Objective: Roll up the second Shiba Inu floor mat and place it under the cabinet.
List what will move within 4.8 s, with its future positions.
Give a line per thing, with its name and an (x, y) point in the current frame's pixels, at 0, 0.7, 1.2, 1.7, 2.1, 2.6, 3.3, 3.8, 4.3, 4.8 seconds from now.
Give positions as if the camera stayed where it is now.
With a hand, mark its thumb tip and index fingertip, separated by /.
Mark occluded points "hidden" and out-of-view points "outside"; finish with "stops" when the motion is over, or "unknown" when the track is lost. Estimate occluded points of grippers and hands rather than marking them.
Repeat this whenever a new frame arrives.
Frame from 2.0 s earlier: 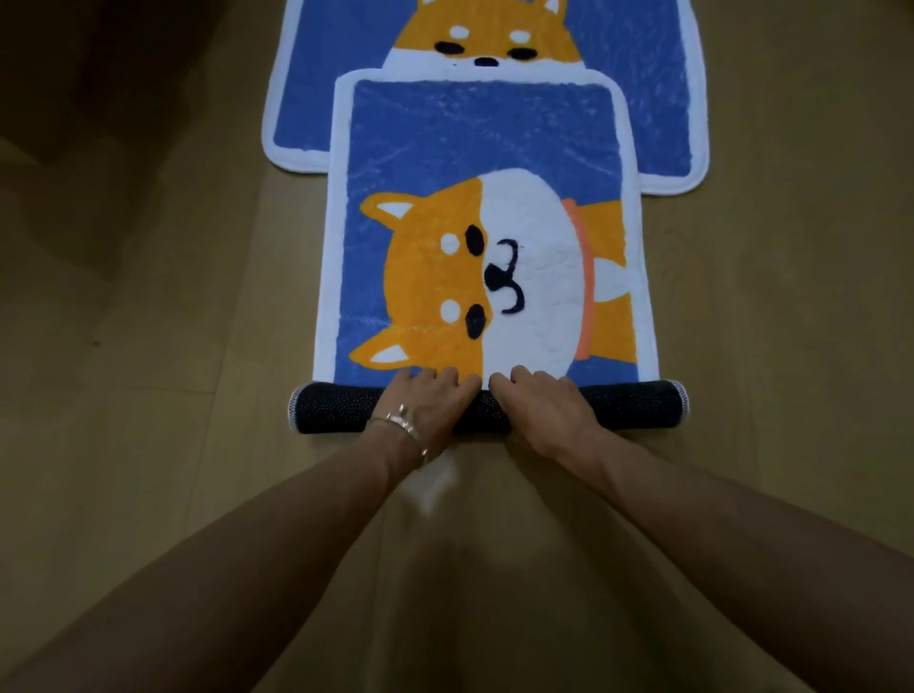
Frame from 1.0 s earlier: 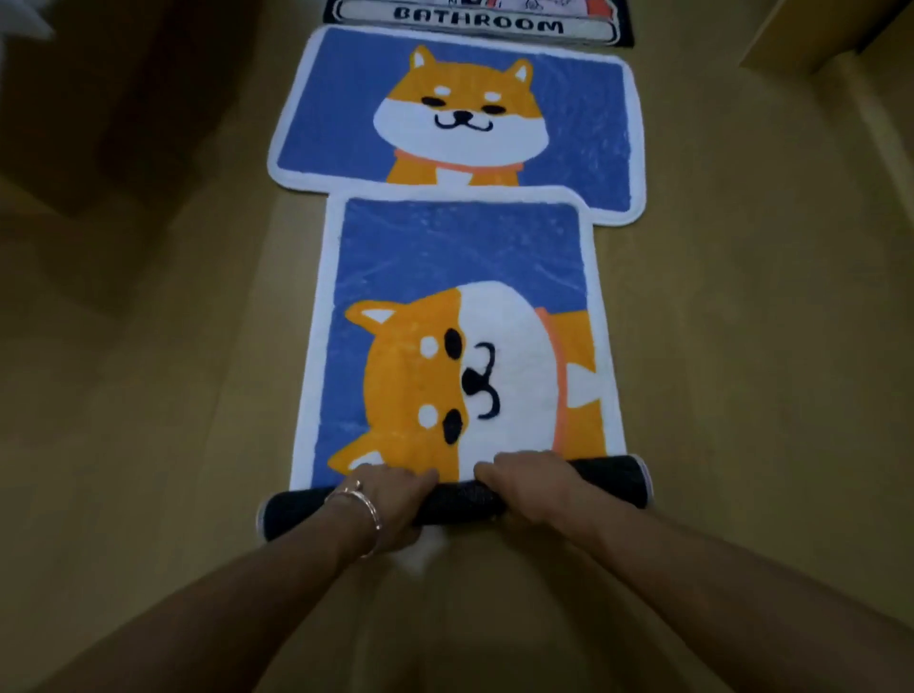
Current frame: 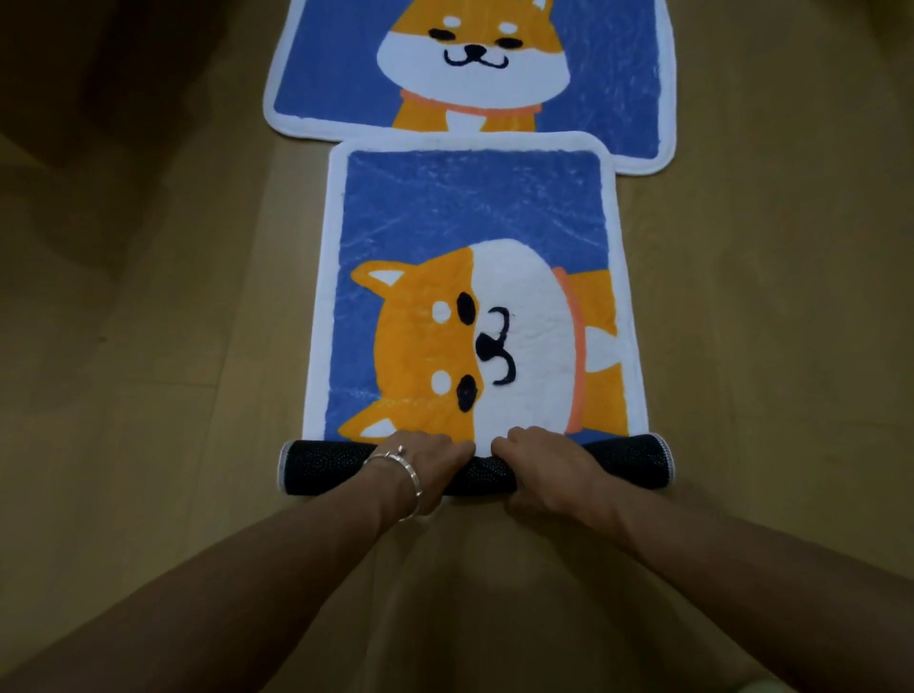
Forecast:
blue Shiba Inu floor mat: (476, 321) (469, 329) (468, 326) (469, 320) (464, 313) (463, 310) (474, 301) (466, 305) stops
small white scrap: hidden hidden hidden (505, 433) (505, 433) (505, 433) (265, 323) (168, 251) stops
left hand: (443, 478)/(457, 452) (444, 478)/(465, 438) (446, 474)/(469, 414) (447, 461)/(462, 399) (455, 452)/(462, 400) (451, 457)/(458, 405) (454, 454)/(467, 400) (451, 464)/(458, 407) (446, 444)/(455, 399) (453, 437)/(470, 375)
right hand: (509, 485)/(499, 457) (504, 486)/(494, 456) (504, 467)/(486, 431) (505, 464)/(487, 418) (499, 458)/(487, 420) (522, 367)/(537, 366) (330, 369)/(310, 322) (496, 452)/(472, 393) (504, 429)/(484, 387) (498, 434)/(483, 388)

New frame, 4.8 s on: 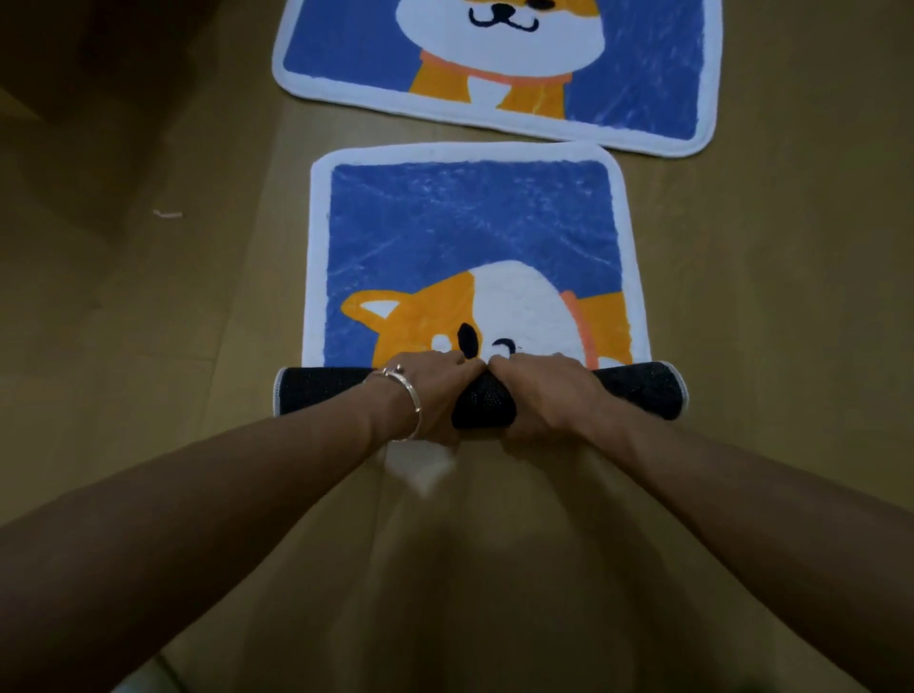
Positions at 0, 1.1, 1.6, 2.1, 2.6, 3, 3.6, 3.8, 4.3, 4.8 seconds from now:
blue Shiba Inu floor mat: (476, 293) (472, 310) (469, 315) (467, 333) (465, 340) (469, 350) (470, 361) (465, 370) (466, 377) (469, 379)
left hand: (457, 427)/(478, 364) (464, 433)/(461, 377) (462, 428)/(455, 371) (457, 434)/(460, 386) (458, 426)/(456, 373) (453, 407)/(457, 342) (454, 418)/(457, 355) (452, 418)/(460, 341) (459, 441)/(465, 309) (458, 443)/(456, 340)
right hand: (505, 428)/(492, 378) (503, 423)/(498, 371) (502, 420)/(492, 364) (490, 431)/(482, 373) (488, 428)/(481, 358) (493, 412)/(483, 342) (489, 414)/(484, 342) (487, 419)/(486, 368) (477, 432)/(482, 318) (482, 435)/(487, 326)

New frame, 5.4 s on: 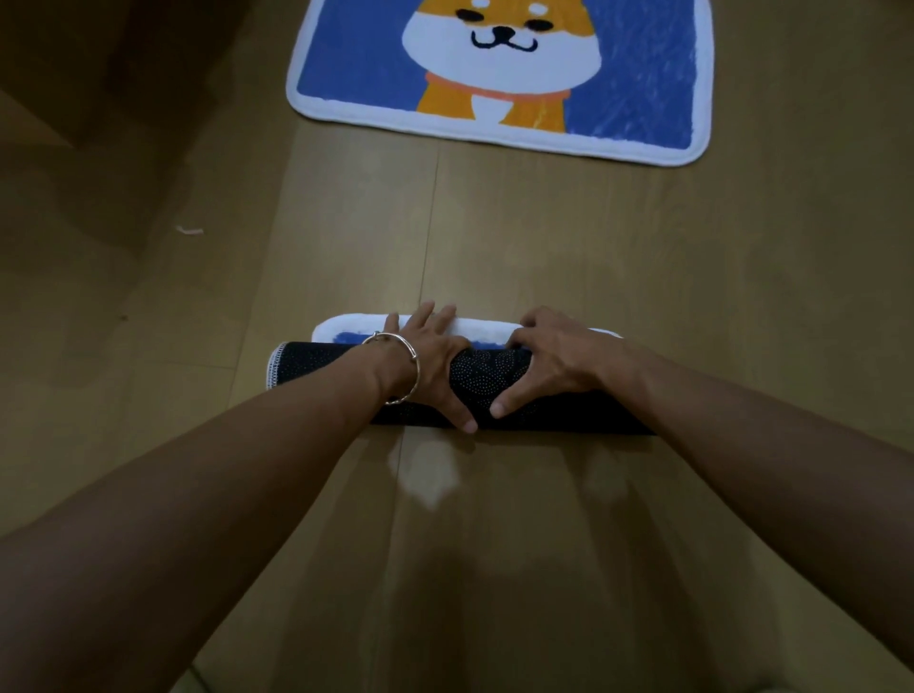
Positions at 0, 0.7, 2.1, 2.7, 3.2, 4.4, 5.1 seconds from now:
blue Shiba Inu floor mat: (480, 377) (482, 394) (462, 184) (441, 179) (627, 275) outside outside
left hand: (471, 431)/(469, 345) (469, 449)/(482, 330) (484, 189)/(474, 189) (458, 141)/(449, 151) (666, 235)/(633, 251) outside outside
right hand: (489, 412)/(504, 353) (498, 457)/(489, 340) (489, 206)/(461, 227) (430, 234)/(428, 222) (611, 335)/(609, 307) outside outside

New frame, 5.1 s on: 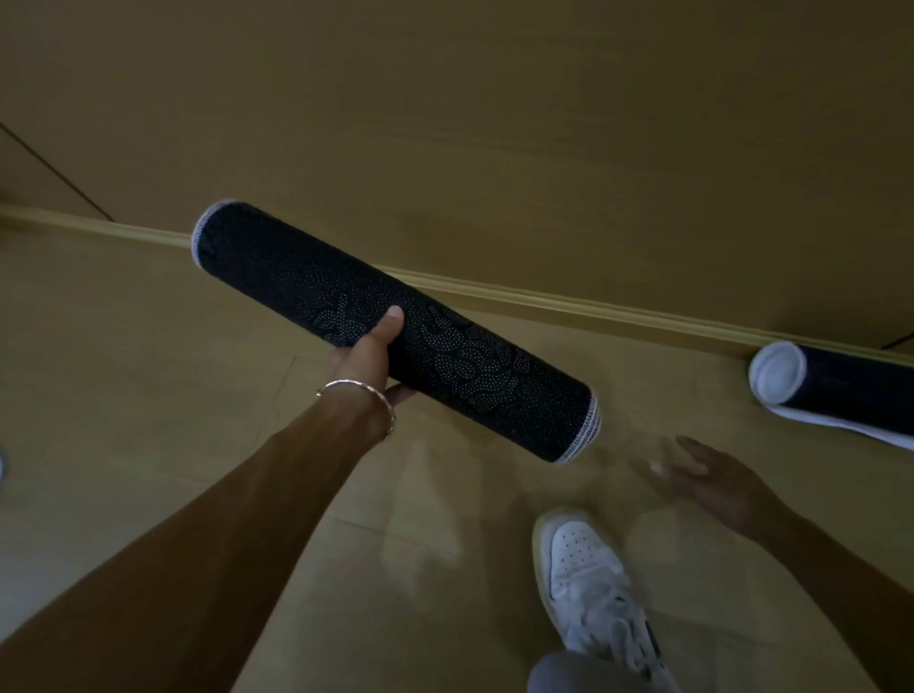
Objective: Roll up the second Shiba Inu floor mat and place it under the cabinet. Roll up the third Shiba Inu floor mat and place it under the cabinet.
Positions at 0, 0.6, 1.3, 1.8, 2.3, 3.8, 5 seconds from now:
blue Shiba Inu floor mat: (400, 334) (511, 352) (582, 344) (599, 344) (606, 343) hidden hidden
left hand: (400, 311)/(385, 325) (528, 345)/(518, 356) (602, 340)/(588, 357) (618, 339)/(607, 359) (610, 361)/(604, 384) unknown
right hand: (638, 465)/(662, 436) (561, 405)/(563, 362) (639, 379)/(638, 325) (657, 374)/(651, 319) (651, 377)/(651, 319) unknown

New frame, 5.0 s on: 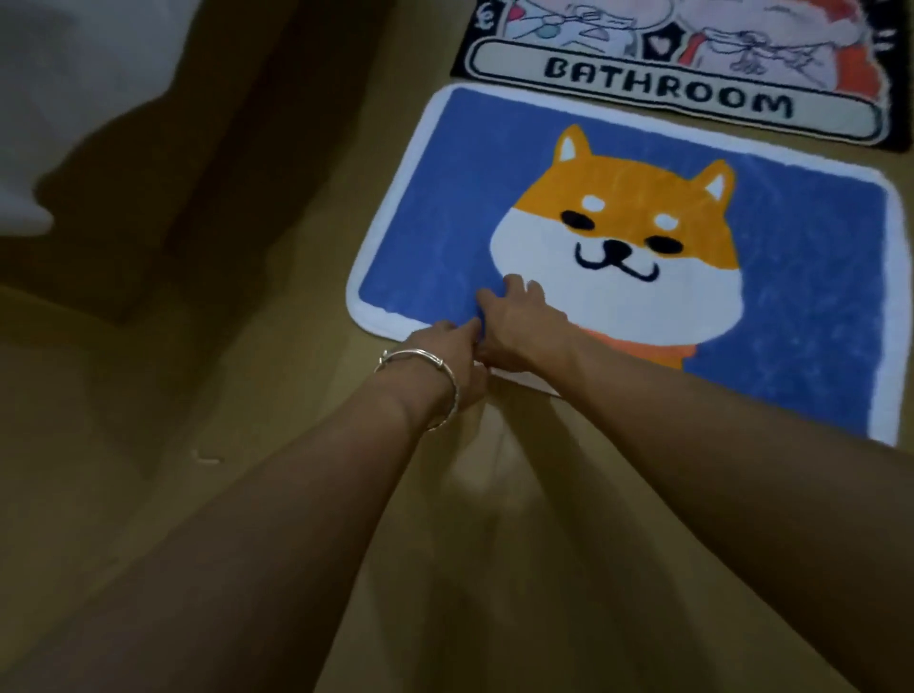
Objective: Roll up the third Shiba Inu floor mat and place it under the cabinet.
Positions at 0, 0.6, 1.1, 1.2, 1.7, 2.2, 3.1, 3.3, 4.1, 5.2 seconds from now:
blue Shiba Inu floor mat: (621, 264) (613, 253) (601, 251) (606, 251) (644, 345) (666, 366) (717, 331) (691, 329) (604, 333) (591, 357)
left hand: (485, 356)/(480, 322) (416, 349)/(402, 318) (392, 276)/(389, 270) (412, 239)/(410, 240) (567, 310)/(566, 283) (554, 286)/(509, 243) (603, 247)/(608, 235) (568, 240)/(569, 238) (436, 343)/(414, 353) (526, 624)/(530, 544)
right hand: (473, 343)/(484, 304) (457, 328)/(459, 297) (463, 322)/(463, 300) (473, 326)/(474, 302) (665, 555)/(633, 495) (687, 574)/(729, 557) (794, 500)/(832, 457) (796, 483)/(810, 442) (721, 426)/(790, 393) (569, 619)/(575, 506)

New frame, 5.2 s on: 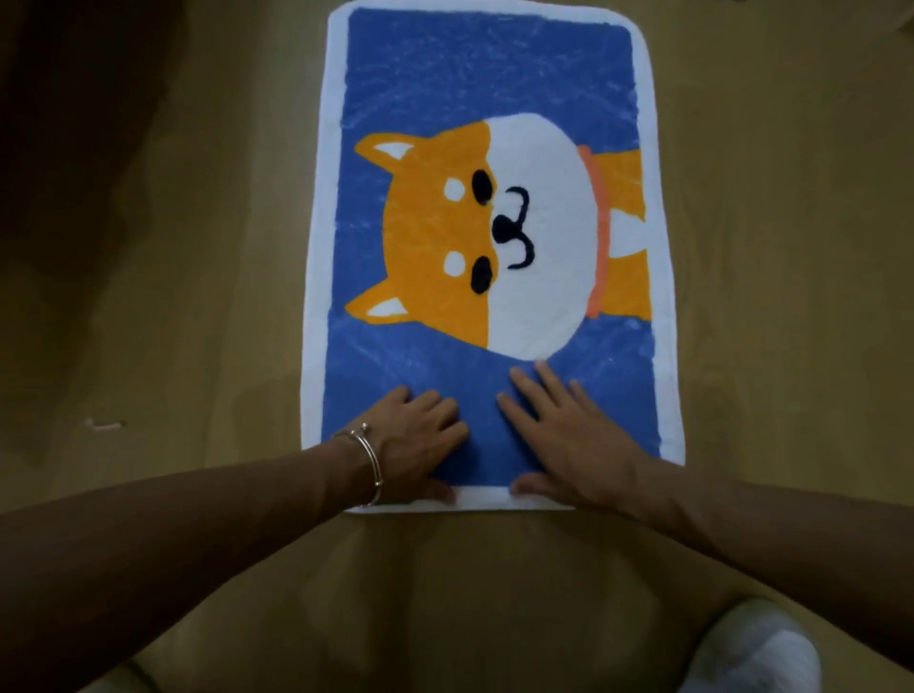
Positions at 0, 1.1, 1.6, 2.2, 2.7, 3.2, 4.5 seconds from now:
blue Shiba Inu floor mat: (493, 243) (492, 241) (493, 238) (494, 235) (491, 233) (490, 224) (474, 220)
left hand: (468, 490)/(463, 425) (471, 435)/(472, 415) (495, 420)/(464, 407) (473, 402)/(493, 364) (471, 392)/(465, 378) (461, 390)/(471, 362) (444, 378)/(471, 331)
right hand: (506, 477)/(498, 382) (525, 441)/(524, 442) (531, 425)/(530, 419) (514, 399)/(515, 402) (518, 400)/(510, 380) (519, 391)/(507, 366) (515, 381)/(501, 345)

